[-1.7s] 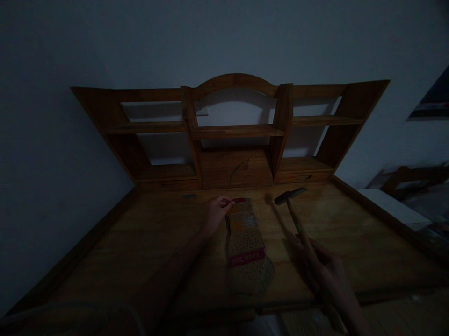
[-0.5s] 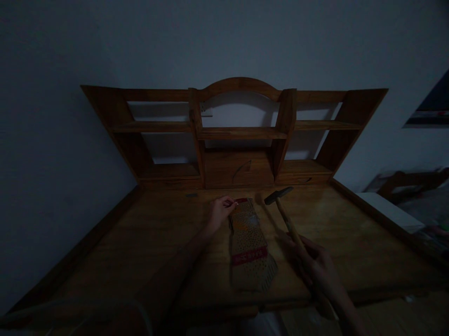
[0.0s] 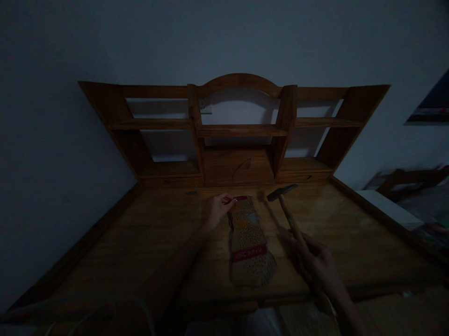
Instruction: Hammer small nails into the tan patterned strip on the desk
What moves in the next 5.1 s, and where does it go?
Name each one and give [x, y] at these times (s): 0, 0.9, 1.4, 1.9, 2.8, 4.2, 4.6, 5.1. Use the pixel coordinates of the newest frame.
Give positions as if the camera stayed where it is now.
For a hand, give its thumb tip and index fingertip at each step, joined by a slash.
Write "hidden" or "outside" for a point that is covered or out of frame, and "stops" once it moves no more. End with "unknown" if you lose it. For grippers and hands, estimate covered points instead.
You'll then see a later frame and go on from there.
wooden-handled hammer: [293, 226] [290, 222] [256, 207] [256, 209] [251, 215] [256, 216] [255, 217] [259, 209]
right hand: [296, 239]/[290, 232] [290, 234]/[284, 225] [262, 223]/[254, 212] [262, 226]/[252, 215] [258, 234]/[252, 225] [265, 236]/[256, 226] [263, 237]/[252, 229] [269, 229]/[258, 220]

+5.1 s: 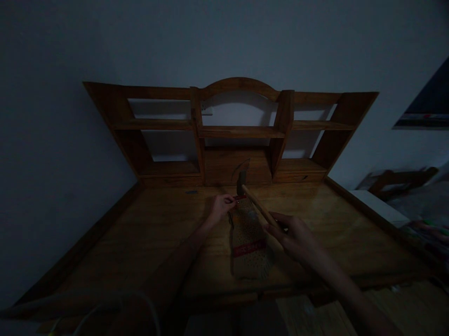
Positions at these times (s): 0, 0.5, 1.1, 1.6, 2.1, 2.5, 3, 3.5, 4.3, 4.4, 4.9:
wooden-handled hammer: [259, 206] [257, 207] [257, 204] [255, 203] [256, 206] [252, 210] [256, 205] [262, 205] [270, 204] stops
right hand: [268, 224]/[258, 216] [265, 223]/[256, 218] [264, 220]/[254, 215] [261, 219]/[252, 212] [261, 223]/[253, 216] [258, 226]/[251, 218] [262, 220]/[254, 213] [268, 219]/[261, 218] [277, 219]/[271, 221] stops

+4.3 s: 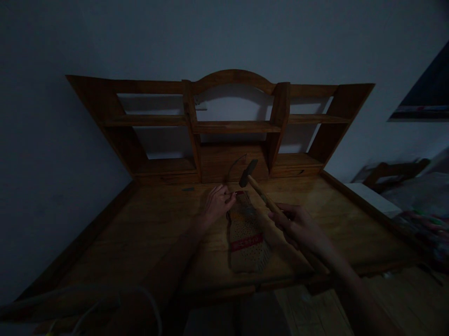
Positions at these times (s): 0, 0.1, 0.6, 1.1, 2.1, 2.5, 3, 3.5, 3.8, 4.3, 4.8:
wooden-handled hammer: [266, 199] [266, 199] [266, 200] [268, 201] [293, 210] [292, 212] [294, 214] [293, 214] [292, 214] [283, 210] [256, 208]
small metal nail: hidden hidden hidden hidden hidden hidden [216, 184] [232, 198] stops
left hand: [235, 195]/[233, 201] [235, 195]/[233, 201] [234, 194]/[231, 202] [232, 195]/[231, 200] [191, 190]/[194, 189] [191, 190]/[192, 192] [214, 180]/[215, 180] [233, 196]/[231, 196] [235, 198]/[233, 198] stops
right hand: [273, 213]/[267, 215] [273, 213]/[266, 215] [272, 214]/[267, 215] [276, 215]/[272, 219] [300, 229]/[293, 225] [299, 230]/[292, 225] [300, 228]/[291, 224] [298, 227]/[291, 224] [298, 228]/[291, 224] [286, 224]/[280, 214] [261, 227]/[254, 215]

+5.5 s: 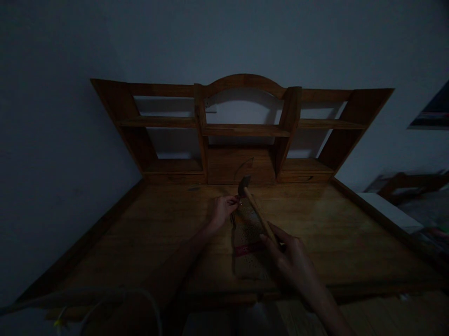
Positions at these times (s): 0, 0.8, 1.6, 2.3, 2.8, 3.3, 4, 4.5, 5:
wooden-handled hammer: [260, 214] [262, 216] [261, 214] [259, 212] [260, 212] [260, 210] [272, 210] stops
left hand: [240, 204]/[240, 203] [239, 204]/[240, 204] [240, 205]/[239, 204] [240, 205]/[240, 205] [240, 206]/[240, 205] [241, 205]/[240, 205] [233, 202]/[245, 197] stops
right hand: [265, 235]/[259, 222] [268, 237]/[261, 222] [269, 232]/[260, 225] [271, 231]/[260, 224] [271, 228]/[261, 227] [272, 228]/[261, 224] [282, 226]/[273, 224] stops

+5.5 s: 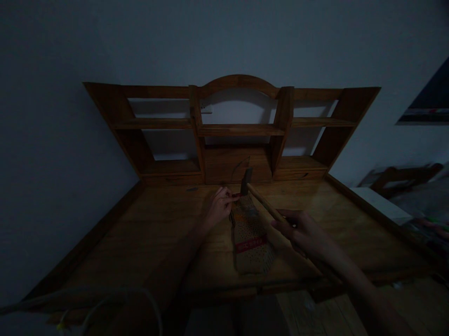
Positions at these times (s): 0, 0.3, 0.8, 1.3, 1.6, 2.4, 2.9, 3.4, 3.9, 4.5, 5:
wooden-handled hammer: [267, 207] [266, 208] [259, 208] [259, 209] [257, 210] [291, 215] stops
left hand: [230, 201]/[241, 198] [234, 198]/[236, 197] [237, 201]/[237, 200] [237, 201]/[237, 200] [237, 202]/[237, 201] [231, 200]/[241, 195] [203, 181]/[206, 179] [190, 185]/[191, 186] [188, 186]/[188, 187] [212, 175]/[211, 176] [233, 196]/[233, 198]
right hand: [277, 222]/[268, 219] [275, 223]/[265, 220] [270, 225]/[261, 221] [269, 224]/[260, 222] [266, 226]/[257, 222] [295, 228]/[290, 225] [298, 232]/[291, 227] [298, 232]/[290, 228] [300, 232]/[290, 227] [298, 233]/[290, 227] [295, 232]/[290, 227]

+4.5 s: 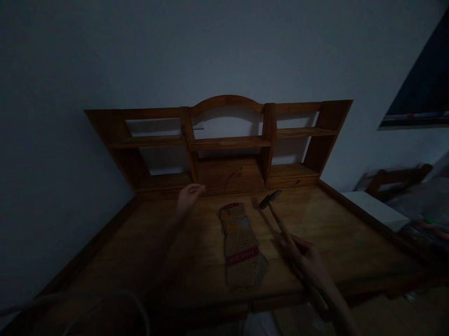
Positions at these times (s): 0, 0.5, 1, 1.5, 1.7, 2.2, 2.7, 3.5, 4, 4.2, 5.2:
wooden-handled hammer: [282, 227] [280, 227] [280, 226] [281, 227] [280, 228] [281, 228] [280, 229] [280, 228] [247, 220] [245, 221] [248, 224]
left hand: [203, 188]/[203, 189] [224, 208]/[224, 209] [229, 213]/[228, 213] [230, 213]/[230, 213] [230, 213]/[230, 213] [230, 214]/[230, 214] [229, 214]/[230, 214] stops
right hand: [286, 242]/[280, 236] [284, 241]/[280, 236] [283, 241]/[281, 237] [283, 240]/[280, 236] [283, 240]/[280, 235] [283, 240]/[279, 236] [283, 241]/[280, 236] [284, 239]/[279, 234] [253, 236]/[246, 226] [250, 239]/[245, 225] [255, 244]/[249, 230]

